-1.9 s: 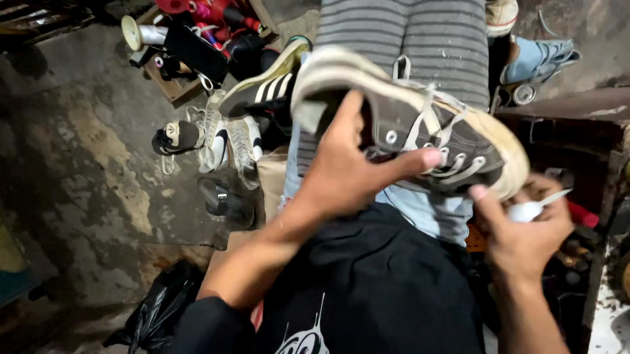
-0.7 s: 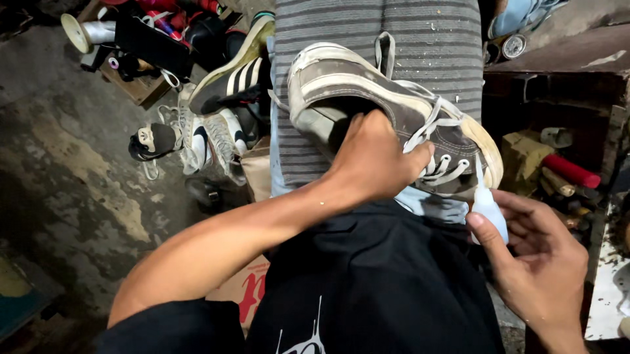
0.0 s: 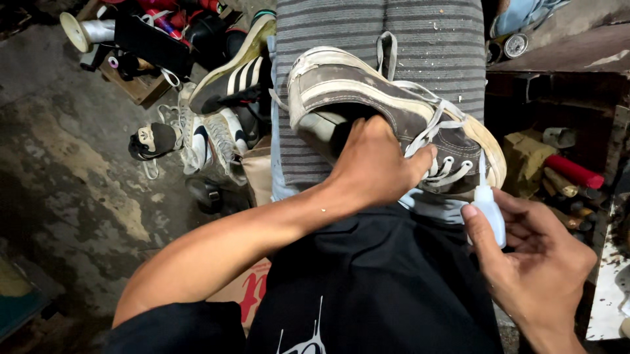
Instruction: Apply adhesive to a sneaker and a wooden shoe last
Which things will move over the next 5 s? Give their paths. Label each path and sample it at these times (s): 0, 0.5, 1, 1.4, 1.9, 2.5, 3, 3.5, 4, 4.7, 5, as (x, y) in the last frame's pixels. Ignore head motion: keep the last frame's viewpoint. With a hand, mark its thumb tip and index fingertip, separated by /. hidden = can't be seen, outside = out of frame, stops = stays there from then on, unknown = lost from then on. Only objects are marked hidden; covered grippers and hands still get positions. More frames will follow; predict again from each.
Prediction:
gray sneaker with white laces: (401, 123) (401, 124) (402, 128) (403, 134) (401, 134) (410, 137) (411, 147) (396, 157) (374, 155) (403, 163) (419, 156)
small white glue bottle: (489, 211) (487, 210) (528, 215) (545, 165) (536, 172) (534, 169) (534, 172) (508, 191) (511, 194) (548, 135) (564, 105)
left hand: (433, 150)/(414, 142) (432, 151)/(419, 142) (432, 158)/(411, 149) (409, 168)/(397, 182) (409, 143)/(433, 169) (422, 141)/(453, 170) (416, 154)/(455, 167) (375, 162)/(408, 167) (312, 161)/(343, 158) (391, 174)/(392, 176) (395, 190)/(362, 195)
right hand: (472, 211)/(493, 194) (474, 209)/(490, 203) (524, 225)/(534, 200) (486, 158)/(484, 146) (480, 160)/(486, 153) (474, 151)/(485, 156) (472, 155)/(486, 168) (453, 180)/(472, 171) (455, 193)/(469, 178) (522, 126)/(530, 122) (557, 106)/(582, 95)

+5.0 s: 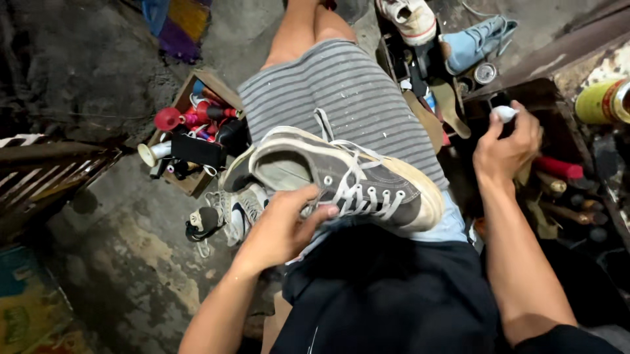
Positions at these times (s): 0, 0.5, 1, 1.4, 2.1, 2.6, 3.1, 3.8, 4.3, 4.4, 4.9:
gray sneaker with white laces: (346, 180) (298, 34) outside (369, 10) (370, 21) (381, 24) stops
small white glue bottle: (504, 114) (497, 100) stops
beige shoe sole piece: (448, 108) (448, 108) (448, 108) (448, 108) (448, 108) (448, 108) (444, 101) (365, 103) (347, 119) (339, 125) (351, 127)
flat black glue spreader: hidden hidden hidden hidden hidden (602, 154) (602, 154) hidden hidden hidden (618, 169)
left hand: (336, 207)/(314, 216) (247, 65)/(248, 37) outside outside/(355, 13) (276, 54)/(252, 35) (258, 104)/(246, 92) (261, 144)/(257, 133) (265, 145)/(238, 127) (328, 155)/(302, 118) (323, 160)/(296, 125) (343, 168)/(310, 113)
right hand: (498, 117)/(513, 103) (497, 100)/(510, 92) (447, 93)/(462, 83) (384, 68)/(389, 33) (405, 44)/(394, 15) (453, 120)/(463, 113) (454, 113)/(460, 115) (444, 83)/(445, 61) (463, 138)/(464, 126) (528, 147)/(531, 140) (608, 155)/(623, 156)

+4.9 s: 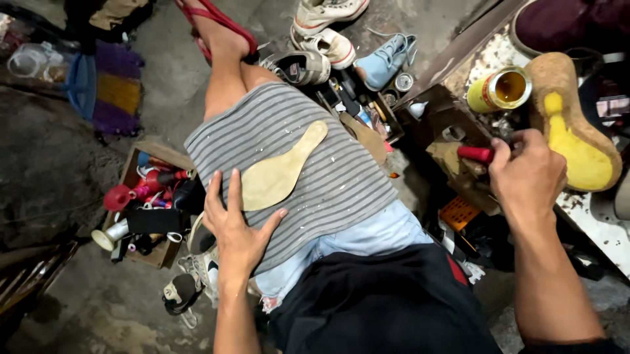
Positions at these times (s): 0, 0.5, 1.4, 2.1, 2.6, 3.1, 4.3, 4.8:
beige shoe sole piece: (281, 172) (295, 159) (324, 153) (312, 165) (308, 167) (262, 170) (135, 185) (131, 186)
flat black glue spreader: (516, 148) (570, 81) (507, 88) (550, 83) (536, 104) hidden (330, 137) (336, 109)
left hand: (284, 211)/(236, 172) (292, 196)/(261, 161) (322, 212)/(283, 168) (296, 195)/(288, 194) (296, 201)/(292, 185) (303, 192)/(295, 172) (279, 183)/(258, 162) (278, 184)/(257, 164)
right hand: (501, 141)/(513, 138) (582, 95)/(584, 62) (511, 83)/(514, 76) (564, 73)/(574, 58) (547, 86)/(557, 73) (495, 127)/(489, 109) (320, 134)/(326, 122) (324, 115)/(331, 106)

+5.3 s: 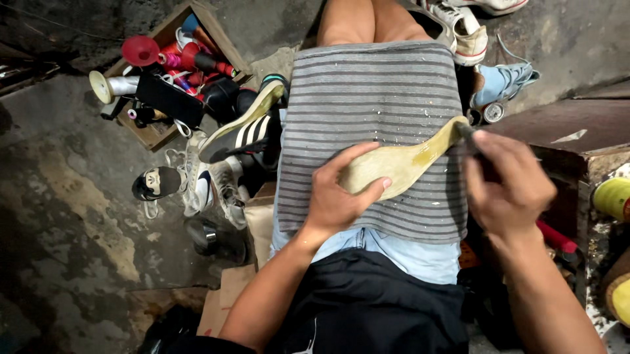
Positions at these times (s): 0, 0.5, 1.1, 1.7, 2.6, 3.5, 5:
beige shoe sole piece: (402, 164) (400, 166) (402, 165) (403, 166) (412, 166) (420, 162) (403, 190)
flat black glue spreader: (470, 140) (462, 137) (464, 147) (456, 161) (447, 156) (448, 174) (582, 174)
left hand: (386, 180)/(375, 147) (387, 180)/(376, 147) (387, 178)/(376, 146) (389, 179)/(378, 147) (388, 182)/(387, 148) (402, 178)/(400, 142) (427, 211)/(423, 183)
right hand: (474, 150)/(479, 138) (465, 154)/(467, 142) (466, 157)/(471, 147) (461, 163)/(468, 153) (447, 181)/(449, 163) (452, 198)/(454, 181) (582, 172)/(594, 169)

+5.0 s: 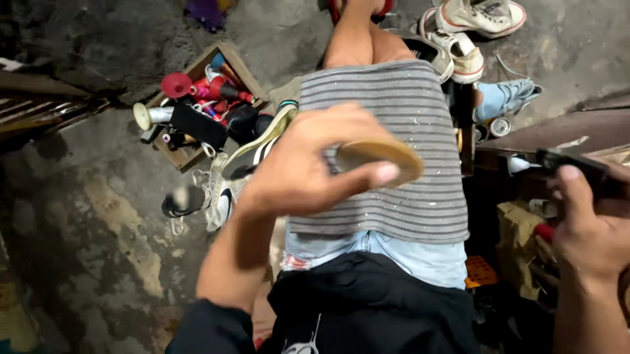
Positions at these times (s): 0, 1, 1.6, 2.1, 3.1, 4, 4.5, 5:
beige shoe sole piece: (379, 162) (432, 147) (439, 158) (441, 157) (448, 152) (443, 149) stops
flat black glue spreader: (573, 167) outside outside hidden hidden (439, 170) (467, 153) (411, 163)
left hand: (394, 172)/(400, 161) (399, 177)/(404, 129) (399, 184)/(401, 159) (404, 184)/(407, 157) (409, 177)/(410, 150) (408, 178)/(406, 154) (406, 179)/(401, 160) (405, 179)/(401, 160)
right hand: (571, 166)/(584, 162) outside outside outside unknown

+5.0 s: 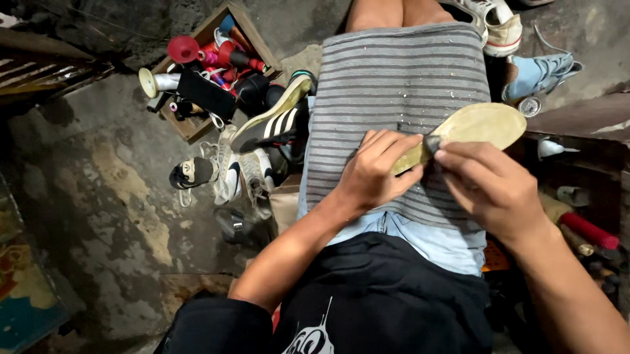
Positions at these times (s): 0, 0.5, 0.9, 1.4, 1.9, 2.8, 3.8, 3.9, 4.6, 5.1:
beige shoe sole piece: (466, 131) (466, 130) (448, 129) (458, 128) (460, 125) (462, 125) (468, 137) stops
flat black glue spreader: (434, 146) (439, 141) (447, 145) (490, 151) (452, 151) (471, 143) outside outside outside outside
left hand: (425, 162)/(422, 141) (419, 161)/(415, 142) (413, 161)/(401, 129) (428, 156)/(417, 134) (430, 157)/(421, 136) (428, 159)/(421, 140) (432, 163)/(426, 147) (432, 162)/(426, 147) (439, 166)/(430, 144) (432, 162)/(426, 146)
right hand: (449, 168)/(447, 152) (460, 167)/(454, 145) (455, 158)/(457, 148) (489, 147)/(502, 146) (460, 149)/(474, 145) (469, 143)/(480, 137) outside outside outside outside

